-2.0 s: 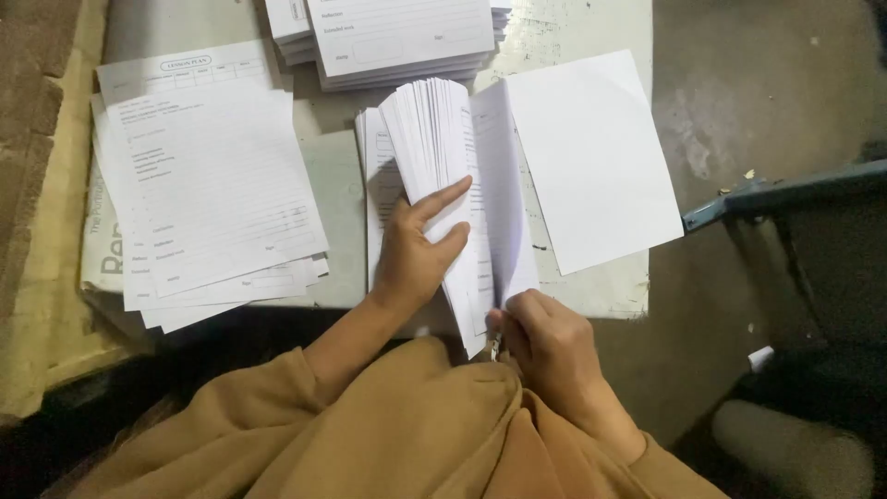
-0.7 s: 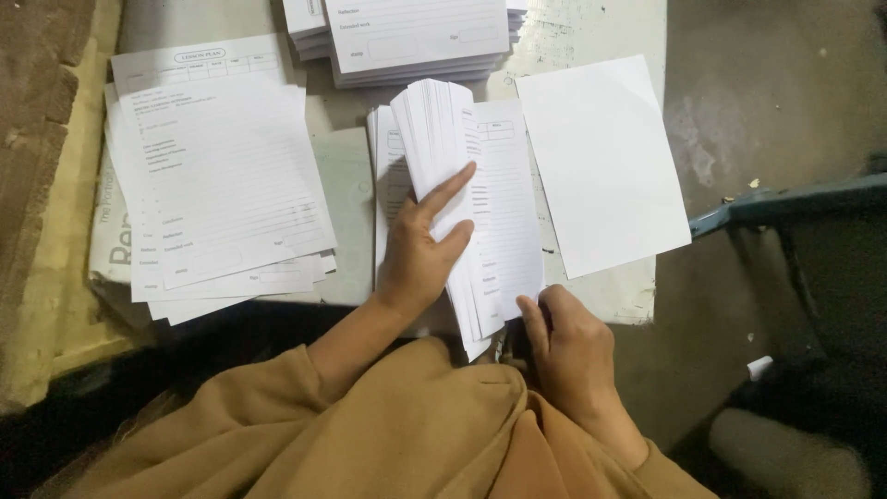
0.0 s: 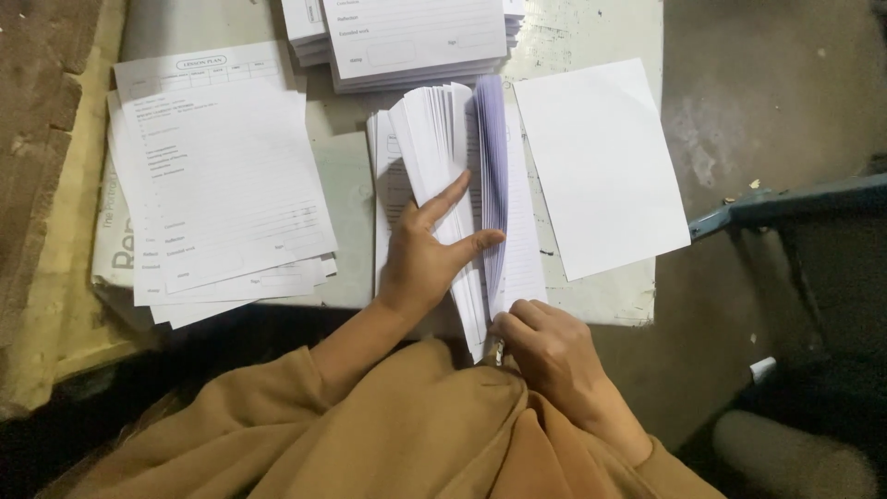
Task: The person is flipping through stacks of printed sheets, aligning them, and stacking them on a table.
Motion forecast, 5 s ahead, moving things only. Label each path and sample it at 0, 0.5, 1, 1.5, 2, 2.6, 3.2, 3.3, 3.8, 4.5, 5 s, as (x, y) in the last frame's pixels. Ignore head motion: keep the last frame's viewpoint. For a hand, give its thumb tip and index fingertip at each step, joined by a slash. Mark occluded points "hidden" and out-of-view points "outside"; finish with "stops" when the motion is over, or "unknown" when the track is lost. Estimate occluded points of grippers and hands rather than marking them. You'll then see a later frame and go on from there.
left hand: (500, 240)/(465, 174) (494, 238)/(463, 177) (492, 240)/(461, 176) (463, 223)/(479, 187) (472, 227)/(490, 205) (504, 244)/(474, 215) (492, 232)/(472, 220) (481, 228)/(468, 229) (465, 226)/(483, 200) (463, 230)/(480, 209) (467, 223)/(491, 203)
right hand: (523, 334)/(511, 342) (514, 331)/(504, 345) (521, 329)/(504, 342) (521, 303)/(550, 316) (527, 310)/(533, 311) (517, 322)/(505, 339) (509, 320)/(511, 331) (516, 312)/(526, 320) (529, 309)/(555, 302) (535, 300)/(543, 315) (506, 316)/(521, 319)

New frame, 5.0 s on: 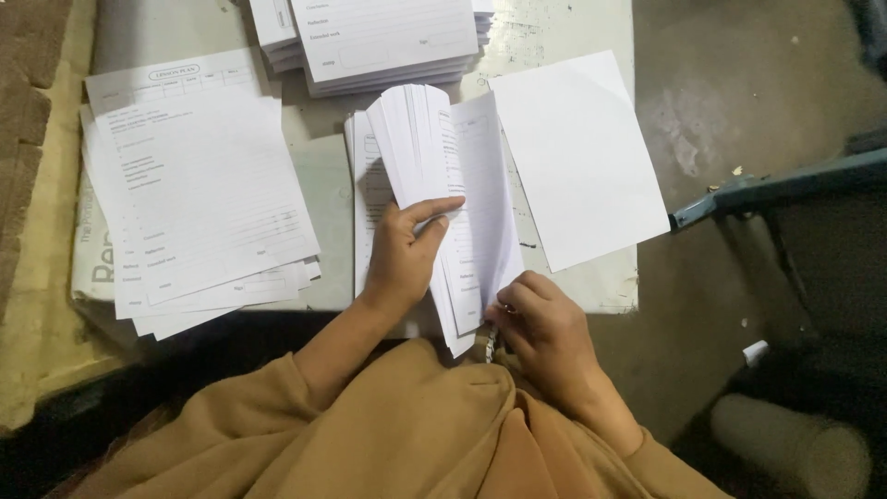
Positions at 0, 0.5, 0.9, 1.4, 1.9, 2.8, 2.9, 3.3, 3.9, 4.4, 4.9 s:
left hand: (445, 219)/(468, 197) (483, 233)/(451, 192) (476, 229)/(455, 209) (455, 220)/(445, 228) (440, 223)/(453, 190) (472, 228)/(447, 192) (474, 228)/(449, 194) (446, 221)/(438, 223) (479, 227)/(443, 172) (477, 227)/(436, 179) (466, 225)/(436, 185)
right hand: (488, 309)/(503, 310) (472, 316)/(487, 325) (496, 314)/(490, 330) (491, 307)/(513, 316) (480, 312)/(492, 322) (487, 310)/(493, 328) (486, 314)/(492, 330) (495, 303)/(515, 322) (479, 309)/(489, 321) stops

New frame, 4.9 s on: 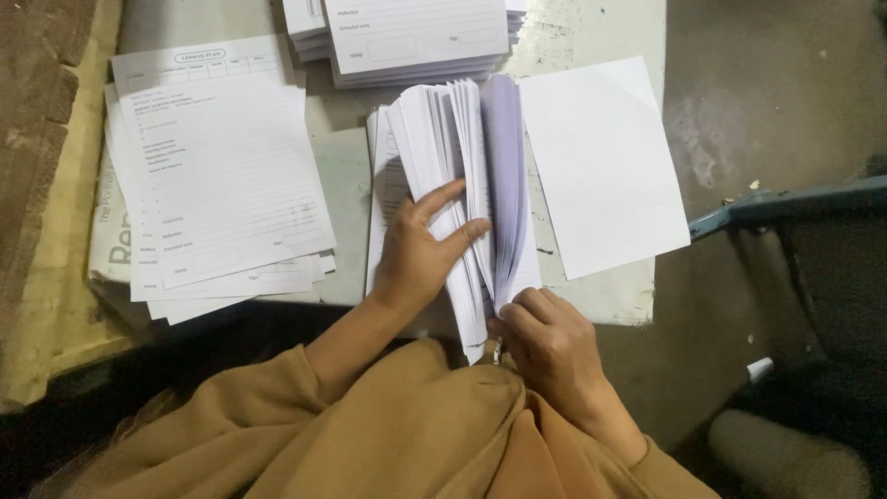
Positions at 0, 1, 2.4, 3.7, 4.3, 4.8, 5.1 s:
left hand: (488, 229)/(459, 186) (499, 230)/(465, 178) (480, 228)/(470, 173) (498, 237)/(462, 178) (493, 235)/(461, 179) (463, 231)/(470, 182) (509, 236)/(470, 164)
right hand: (494, 315)/(503, 326) (492, 315)/(502, 327) (517, 296)/(544, 314) (501, 314)/(504, 324) (504, 314)/(505, 320) (506, 310)/(522, 318) (492, 317)/(497, 327)

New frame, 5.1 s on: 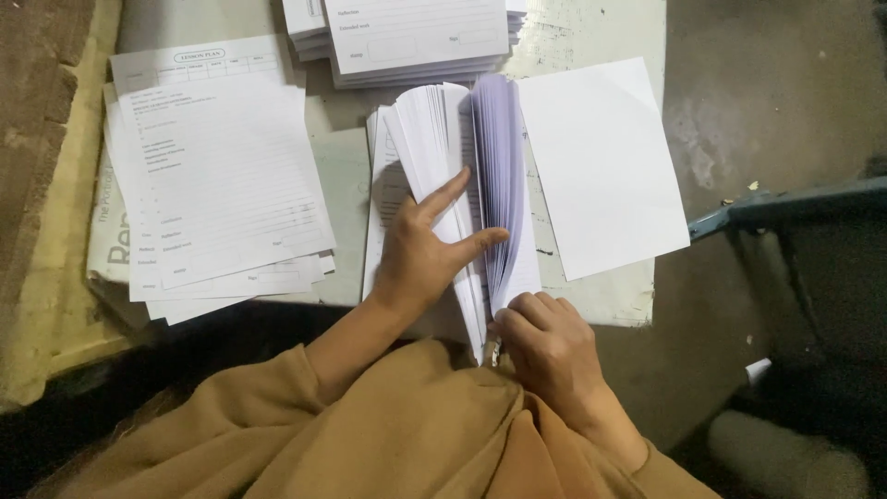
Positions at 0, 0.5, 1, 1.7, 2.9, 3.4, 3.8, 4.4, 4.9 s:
bundle of printed lesson plan sheets: (455, 213) (456, 214) (456, 213) (453, 214) (453, 214) (453, 235) (461, 239) (497, 242) (506, 211)
left hand: (509, 236)/(470, 165) (498, 238)/(462, 172) (467, 223)/(462, 153) (505, 233)/(465, 165) (482, 224)/(457, 158) (497, 233)/(470, 164) (397, 209)/(364, 162) (447, 233)/(406, 219) (472, 235)/(406, 182)
right hand: (491, 318)/(497, 328) (494, 316)/(500, 330) (520, 303)/(543, 316) (490, 316)/(498, 332) (495, 318)/(518, 336) (484, 266)/(497, 239) (512, 299)/(525, 251) (529, 249)/(561, 218) (515, 246)/(557, 223)

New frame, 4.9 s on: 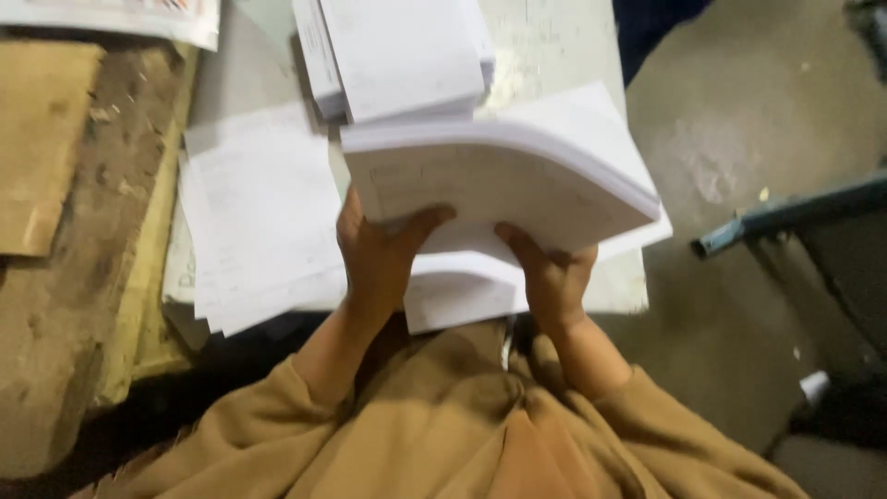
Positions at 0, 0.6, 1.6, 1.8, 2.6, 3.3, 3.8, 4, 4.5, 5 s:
bundle of printed lesson plan sheets: (485, 194) (464, 190) (273, 205) (276, 204) (257, 212) (277, 203) (316, 202) (389, 169) (491, 187) (484, 230)
left hand: (458, 210)/(404, 176) (441, 224)/(409, 200) (357, 192)/(352, 199) (364, 192)/(353, 199) (357, 213)/(346, 217) (369, 203)/(358, 207) (352, 193)/(365, 202) (384, 205)/(397, 193) (442, 223)/(419, 188) (456, 242)/(422, 208)
right hand: (500, 227)/(531, 203) (485, 239)/(511, 222) (503, 288)/(473, 276) (504, 286)/(472, 277) (504, 289)/(472, 285) (502, 285)/(469, 285) (503, 289)/(467, 282) (549, 301)/(489, 232) (521, 242)/(529, 224) (492, 238)/(521, 216)

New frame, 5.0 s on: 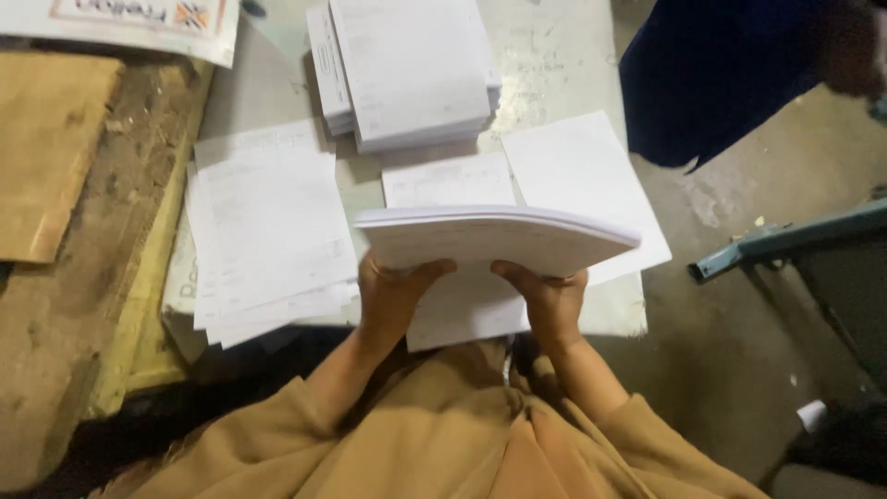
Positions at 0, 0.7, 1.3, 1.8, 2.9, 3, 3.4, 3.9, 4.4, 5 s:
bundle of printed lesson plan sheets: (485, 252) (488, 236) (501, 235) (489, 205) (475, 228) (468, 222) (448, 262) (447, 261) (432, 253) (444, 254)
left hand: (458, 263)/(425, 229) (471, 231)/(450, 179) (453, 199)/(483, 186) (381, 202)/(376, 189) (413, 232)/(384, 203) (408, 220)/(378, 189) (401, 237)/(391, 214) (469, 271)/(471, 257) (435, 252)/(447, 242) (430, 247)/(437, 257)
right hand: (492, 261)/(522, 240) (494, 272)/(510, 254) (496, 283)/(509, 274) (552, 238)/(573, 216) (513, 256)/(537, 239) (518, 255)/(537, 235) (508, 301)/(520, 285) (502, 292)/(511, 277) (467, 320)/(445, 274) (522, 294)/(514, 255)

